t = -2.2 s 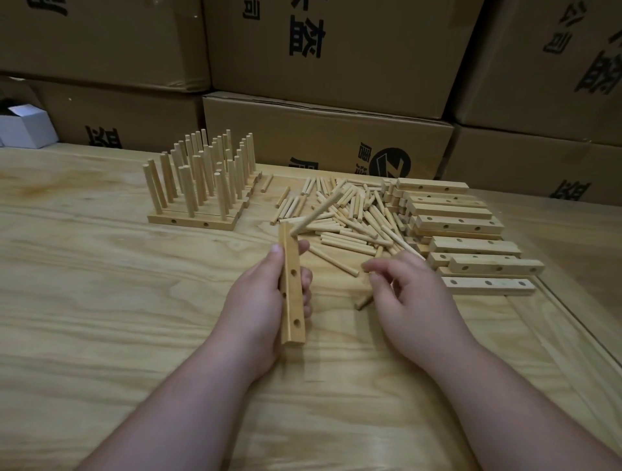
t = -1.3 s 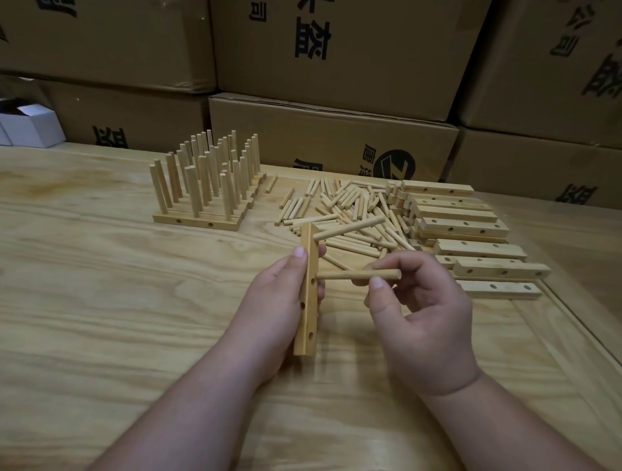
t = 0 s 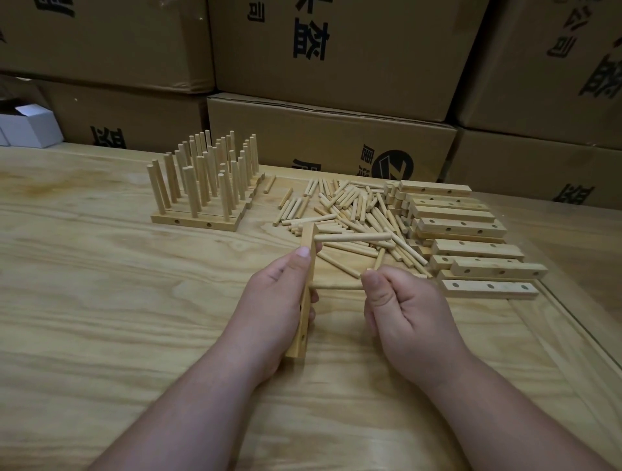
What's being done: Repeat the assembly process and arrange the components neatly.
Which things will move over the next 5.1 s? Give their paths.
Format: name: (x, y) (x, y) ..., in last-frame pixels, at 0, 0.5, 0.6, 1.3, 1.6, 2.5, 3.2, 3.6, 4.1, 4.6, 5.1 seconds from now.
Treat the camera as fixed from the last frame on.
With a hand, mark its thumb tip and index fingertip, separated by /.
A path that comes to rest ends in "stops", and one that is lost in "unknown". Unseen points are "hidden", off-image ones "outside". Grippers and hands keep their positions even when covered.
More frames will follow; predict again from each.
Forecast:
drilled wooden bar with peg: (304, 289) (287, 281) (285, 280) (285, 280) (284, 279) (278, 277) (265, 268) (259, 268) (255, 259) (222, 235) (191, 236)
wooden dowel: (345, 285) (319, 251) (314, 248) (313, 247) (311, 247) (306, 243) (308, 255) (287, 239) (285, 225) (237, 205) (192, 208)
wooden dowel: (338, 264) (338, 264) (338, 264) (335, 285) (342, 279) (321, 285) (309, 308) (314, 289) (316, 260) (273, 224) (228, 214)
left hand: (304, 243)/(327, 244) (273, 240)/(308, 244) (270, 239)/(307, 244) (270, 238)/(307, 244) (269, 236)/(306, 243) (260, 236)/(295, 237) (249, 227)/(280, 221) (239, 235)/(273, 225) (233, 237)/(259, 224) (239, 248)/(220, 233) (231, 246)/(233, 246)
right hand: (370, 271)/(375, 313) (379, 266)/(364, 276) (359, 282)/(350, 268) (356, 292)/(350, 278) (367, 281)/(361, 280) (352, 284)/(344, 280) (337, 301)/(328, 300) (307, 325)/(318, 305) (296, 307)/(304, 298) (270, 257)/(273, 261) (237, 247)/(242, 245)

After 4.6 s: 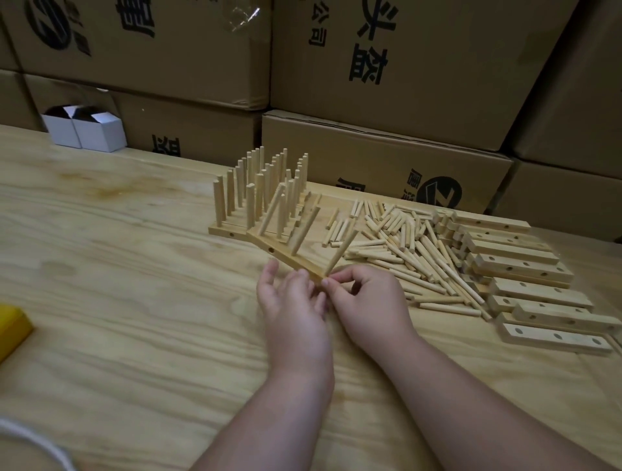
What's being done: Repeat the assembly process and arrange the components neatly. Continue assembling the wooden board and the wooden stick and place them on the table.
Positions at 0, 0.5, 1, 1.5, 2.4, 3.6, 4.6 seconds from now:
drilled wooden bar with peg: (286, 257) (252, 254) (239, 242) (245, 245) stops
wooden dowel: (304, 230) (256, 228) (242, 216) stops
wooden dowel: (339, 253) (291, 236) (277, 223) stops
pale drilled wooden bar: (556, 340) (556, 340) (556, 340) (556, 340) (556, 340) (394, 303) (375, 324)
left hand: (300, 272)/(282, 255) (296, 271)/(299, 271) (302, 276)/(308, 274) (302, 271)/(311, 273) (318, 273)/(344, 290) (341, 282)/(350, 263) (365, 280)/(373, 278)
right hand: (325, 281)/(329, 286) (290, 267)/(295, 266) (273, 249)/(279, 253) (292, 263)/(290, 266) (445, 336)/(490, 305) (407, 326)/(414, 319) (444, 326)/(408, 296)

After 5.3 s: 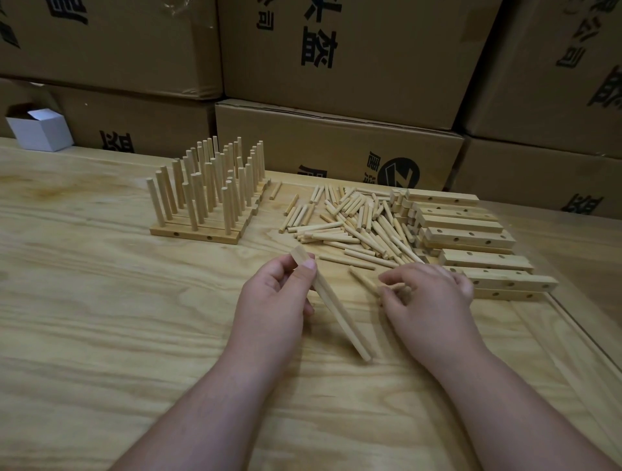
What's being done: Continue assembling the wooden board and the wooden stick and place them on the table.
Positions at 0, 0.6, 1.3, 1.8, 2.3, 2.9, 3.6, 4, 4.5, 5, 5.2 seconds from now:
pale drilled wooden bar: (332, 305) (332, 303) (331, 304) (321, 297) (299, 297) (301, 303) (327, 302) (326, 289) (313, 277) (300, 310) (300, 311)
wooden dowel: hidden hidden hidden (371, 342) (321, 380) (346, 282) (362, 265) (364, 261) (372, 259) (350, 270) (351, 268)
wooden dowel: (365, 282) (388, 298) (375, 302) (379, 296) (344, 330) (373, 301) (373, 290) (377, 291) (385, 284) stops
wooden dowel: hidden (376, 280) (378, 298) hidden hidden (380, 310) (386, 303) (384, 306) (393, 298) (399, 296) (404, 295)
left hand: (306, 258)/(316, 255) (304, 258)/(315, 256) (305, 257)/(315, 257) (287, 252)/(313, 241) (269, 251)/(296, 243) (284, 246)/(303, 247) (303, 269)/(312, 257) (337, 294)/(349, 259) (315, 269)/(315, 242) (293, 250)/(327, 264) (303, 251)/(322, 266)
right hand: (383, 287)/(378, 282) (399, 280)/(388, 279) (390, 296)/(374, 275) (379, 298)/(371, 292) (311, 361)/(352, 347) (351, 299)/(356, 301) (358, 294)/(343, 289) (351, 295)/(342, 269) (370, 291)/(353, 270) (362, 287)/(358, 274) (364, 284)/(363, 273)

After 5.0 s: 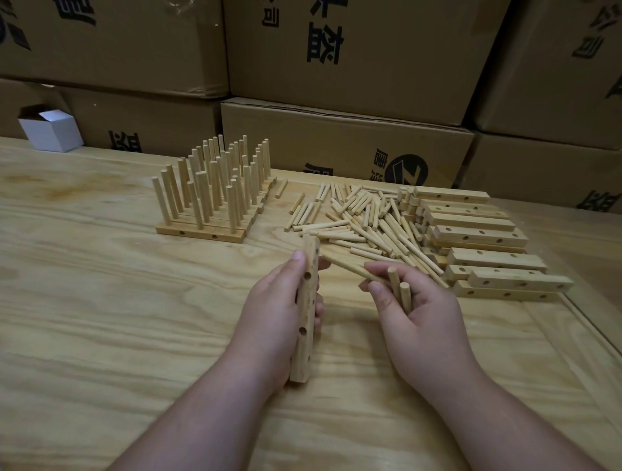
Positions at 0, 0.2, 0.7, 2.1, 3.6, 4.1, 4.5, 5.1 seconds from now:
pale drilled wooden bar: (305, 309) (305, 310) (310, 317) (311, 332) (313, 276) (319, 285) (322, 286) (326, 288)
wooden dowel: (356, 269) (356, 267) (363, 268) (366, 275) (329, 204) (353, 221) (363, 229) (375, 241)
wooden dowel: (395, 282) (396, 282) (410, 274) (417, 277) (407, 276) (390, 284) (375, 284) (375, 285)
wooden dowel: (406, 296) (411, 295) (423, 287) (428, 289) (406, 310) (400, 306) (392, 308) (389, 312)
left hand: (298, 249)/(332, 263) (307, 250)/(327, 265) (317, 253)/(335, 271) (322, 251)/(342, 282) (309, 247)/(330, 246) (316, 255)/(339, 261) (324, 255)/(343, 257) (319, 251)/(347, 256)
right hand: (368, 286)/(364, 273) (369, 284)/(369, 272) (379, 277)/(375, 269) (383, 278)/(376, 276) (385, 264)/(368, 287) (386, 267)/(379, 277) (364, 280)/(364, 279) (367, 272)/(366, 281)

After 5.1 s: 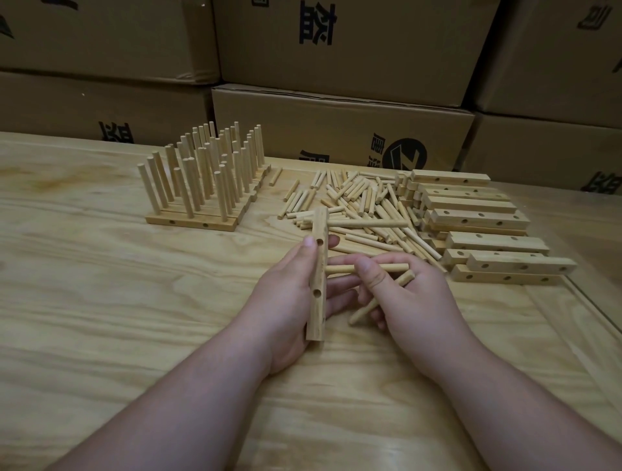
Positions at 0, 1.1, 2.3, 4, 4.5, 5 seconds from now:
pale drilled wooden bar: (318, 274) (311, 248) (300, 241) (169, 226) (171, 225) (180, 228)
wooden dowel: (367, 223) (345, 190) (317, 169) (127, 190) (130, 191) (137, 193)
wooden dowel: (367, 269) (354, 235) (342, 214) (168, 197) (173, 196) (177, 196)
wooden dowel: (382, 296) (365, 288) (365, 263) (209, 204) stops
left hand: (310, 236)/(340, 240) (301, 237)/(332, 237) (291, 230)/(322, 223) unknown
right hand: (359, 255)/(358, 266) (367, 252)/(353, 287) (325, 292)/(341, 283) (220, 230)/(227, 241) (215, 227)/(229, 230) (317, 241)/(314, 238)

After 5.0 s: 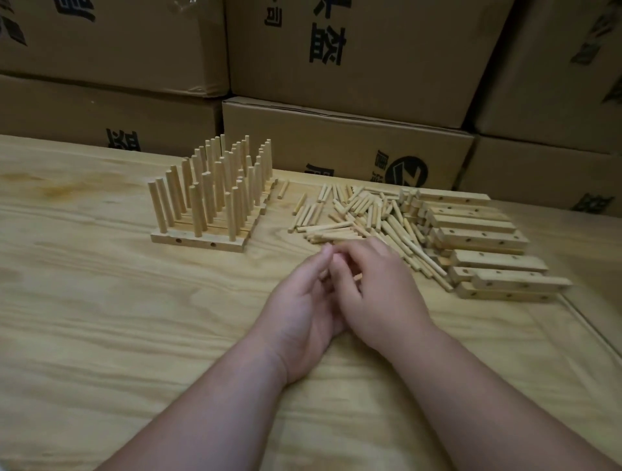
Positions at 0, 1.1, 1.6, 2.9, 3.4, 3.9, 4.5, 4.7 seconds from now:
drilled wooden bar: (521, 282) (547, 267) (340, 238) (327, 266) (329, 270) (342, 272) (338, 274) (331, 265)
small bunch of wooden dowels: hidden hidden hidden (410, 265) (412, 268) (404, 276) (413, 260) (416, 249)
left hand: (326, 245)/(349, 255) (335, 260)/(357, 255) (334, 246)/(345, 246) (313, 254)/(337, 248) (314, 259)/(342, 249) (334, 273)/(352, 251) (325, 265)/(323, 233) (324, 276)/(335, 237)
right hand: (335, 259)/(330, 255) (487, 256)/(497, 250) (369, 279)/(354, 269) (405, 276)/(411, 256) (406, 275)/(412, 251) (411, 283)/(414, 281) (418, 266)/(419, 261) (418, 260)/(418, 245)

